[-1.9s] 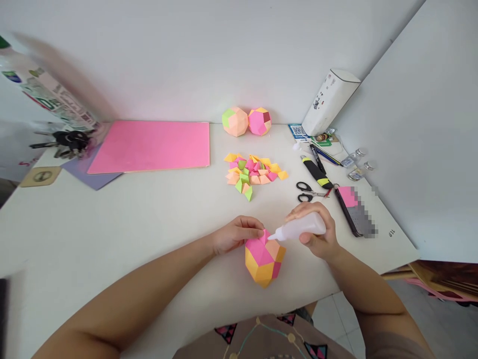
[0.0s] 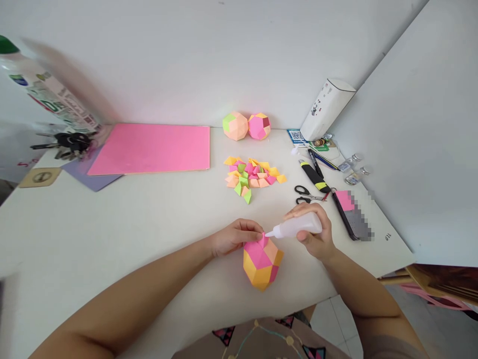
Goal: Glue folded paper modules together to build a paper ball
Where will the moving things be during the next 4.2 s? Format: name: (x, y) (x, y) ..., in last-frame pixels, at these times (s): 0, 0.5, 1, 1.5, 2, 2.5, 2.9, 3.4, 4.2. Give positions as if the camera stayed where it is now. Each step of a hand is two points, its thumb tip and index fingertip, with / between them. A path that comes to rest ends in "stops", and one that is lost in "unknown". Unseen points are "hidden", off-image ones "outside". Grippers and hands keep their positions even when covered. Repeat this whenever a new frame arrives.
white glue bottle with yellow label: (299, 225) (299, 227) (303, 232) (305, 242) (301, 238) (304, 233) (304, 232) (298, 232) (300, 232)
right hand: (298, 237)/(297, 218) (297, 241)/(297, 219) (299, 252)/(298, 224) (298, 270)/(298, 232) (297, 262)/(297, 227) (298, 256)/(297, 225) (298, 251)/(298, 222) stops

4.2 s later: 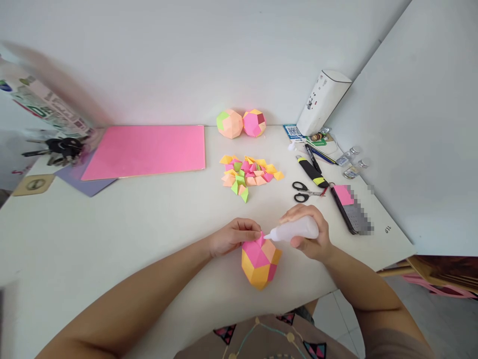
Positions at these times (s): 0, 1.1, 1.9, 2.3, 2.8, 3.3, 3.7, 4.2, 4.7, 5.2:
white glue bottle with yellow label: (296, 229) (301, 228) (297, 223) (294, 213) (292, 212) (294, 193) (291, 194) (290, 195) stops
right hand: (295, 246)/(295, 220) (296, 242)/(296, 220) (297, 233)/(296, 214) (294, 213)/(292, 206) (295, 203)/(290, 207) (303, 187)/(298, 190) (294, 185)/(295, 187) (286, 198)/(292, 193) (263, 232)/(268, 242) (265, 239)/(268, 237)

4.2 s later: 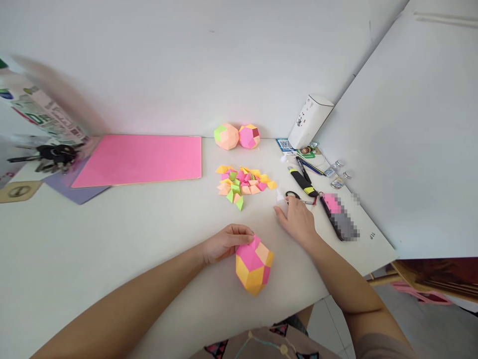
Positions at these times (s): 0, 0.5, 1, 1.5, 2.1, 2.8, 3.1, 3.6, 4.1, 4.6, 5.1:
unfinished pink and orange paper ball: (255, 265) (255, 263) (254, 263) (251, 265) (255, 266) (257, 266) (258, 246) (258, 237) (257, 237) (254, 229) (258, 236)
left hand: (255, 239)/(254, 243) (253, 239)/(252, 245) (253, 241)/(253, 245) (253, 244)/(251, 248) (254, 248)/(248, 254) (256, 233)/(253, 252) (246, 218)/(258, 225) (253, 239)/(259, 216) (252, 233)/(259, 217) (240, 209)/(260, 218) (244, 220)/(253, 209)
right hand: (278, 206)/(284, 201) (258, 238)/(262, 248) (259, 244)/(262, 243) (263, 249)/(268, 244) (258, 248)/(263, 244) (257, 244)/(263, 240) (267, 233)/(272, 232) (270, 224)/(269, 225) (265, 232)/(267, 225) (272, 215)/(270, 214) (270, 227)/(269, 219)

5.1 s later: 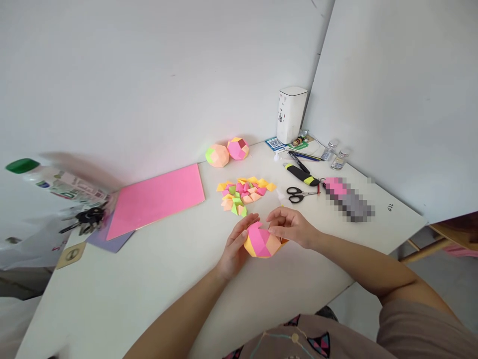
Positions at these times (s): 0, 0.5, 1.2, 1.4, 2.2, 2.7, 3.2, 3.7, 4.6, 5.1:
white glue bottle with yellow label: (282, 199) (282, 199) (282, 198) (283, 201) (281, 209) (280, 220) (274, 231) (272, 231) stops
unfinished pink and orange paper ball: (264, 240) (265, 247) (263, 248) (261, 257) (261, 263) (264, 265) stops
left hand: (247, 229)/(254, 215) (262, 254)/(261, 238) (256, 243)/(256, 250) (256, 245)/(252, 252) (257, 249)/(253, 254) (261, 251)/(258, 257) (262, 253)/(257, 258) (262, 255)/(258, 260) stops
right hand: (271, 229)/(270, 222) (266, 248)/(261, 245) (280, 204)/(282, 192) (285, 206)/(282, 195) (287, 211)/(284, 198) (286, 222)/(282, 210) (289, 241)/(279, 218) (288, 245)/(278, 220) stops

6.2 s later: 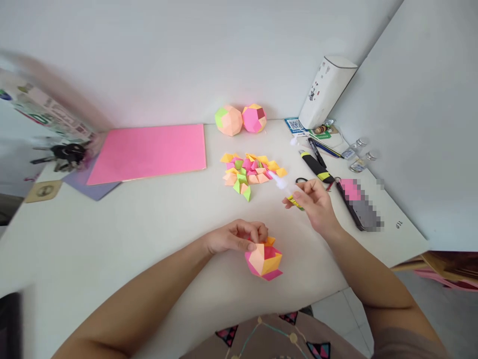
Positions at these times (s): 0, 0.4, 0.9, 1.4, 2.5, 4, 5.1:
white glue bottle with yellow label: (291, 192) (286, 197) (279, 196) stops
unfinished pink and orange paper ball: (264, 259) (263, 263) (263, 264) (264, 260) (264, 253) (264, 249) (263, 249)
green folded paper module: (246, 192) (246, 192) (249, 192) (270, 211) (267, 228) (270, 231) (270, 231)
left hand: (256, 250)/(250, 251) (257, 251)/(251, 252) (256, 251)/(251, 253) (257, 247)/(253, 250) (258, 241)/(255, 244) (258, 237)/(254, 240) (258, 236)/(254, 241)
right hand: (296, 192)/(306, 195) (286, 203)/(293, 210) (249, 195)/(252, 187) (274, 211)/(274, 209) (272, 223)/(271, 222) (271, 225)/(268, 222) (273, 227)/(269, 225)

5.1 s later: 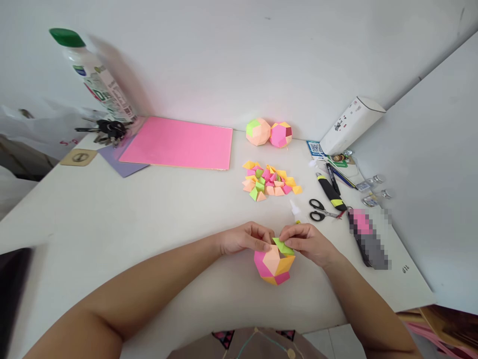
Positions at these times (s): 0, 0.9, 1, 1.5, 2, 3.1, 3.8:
green folded paper module: (283, 246) (284, 248) (284, 248) (283, 245) (284, 248) (284, 256) (283, 258)
right hand: (285, 242)/(281, 240) (287, 243)/(283, 242) (286, 243)/(283, 241) (285, 240)/(281, 238) (286, 244)/(282, 242) (286, 253)/(282, 250) (284, 255)/(281, 254)

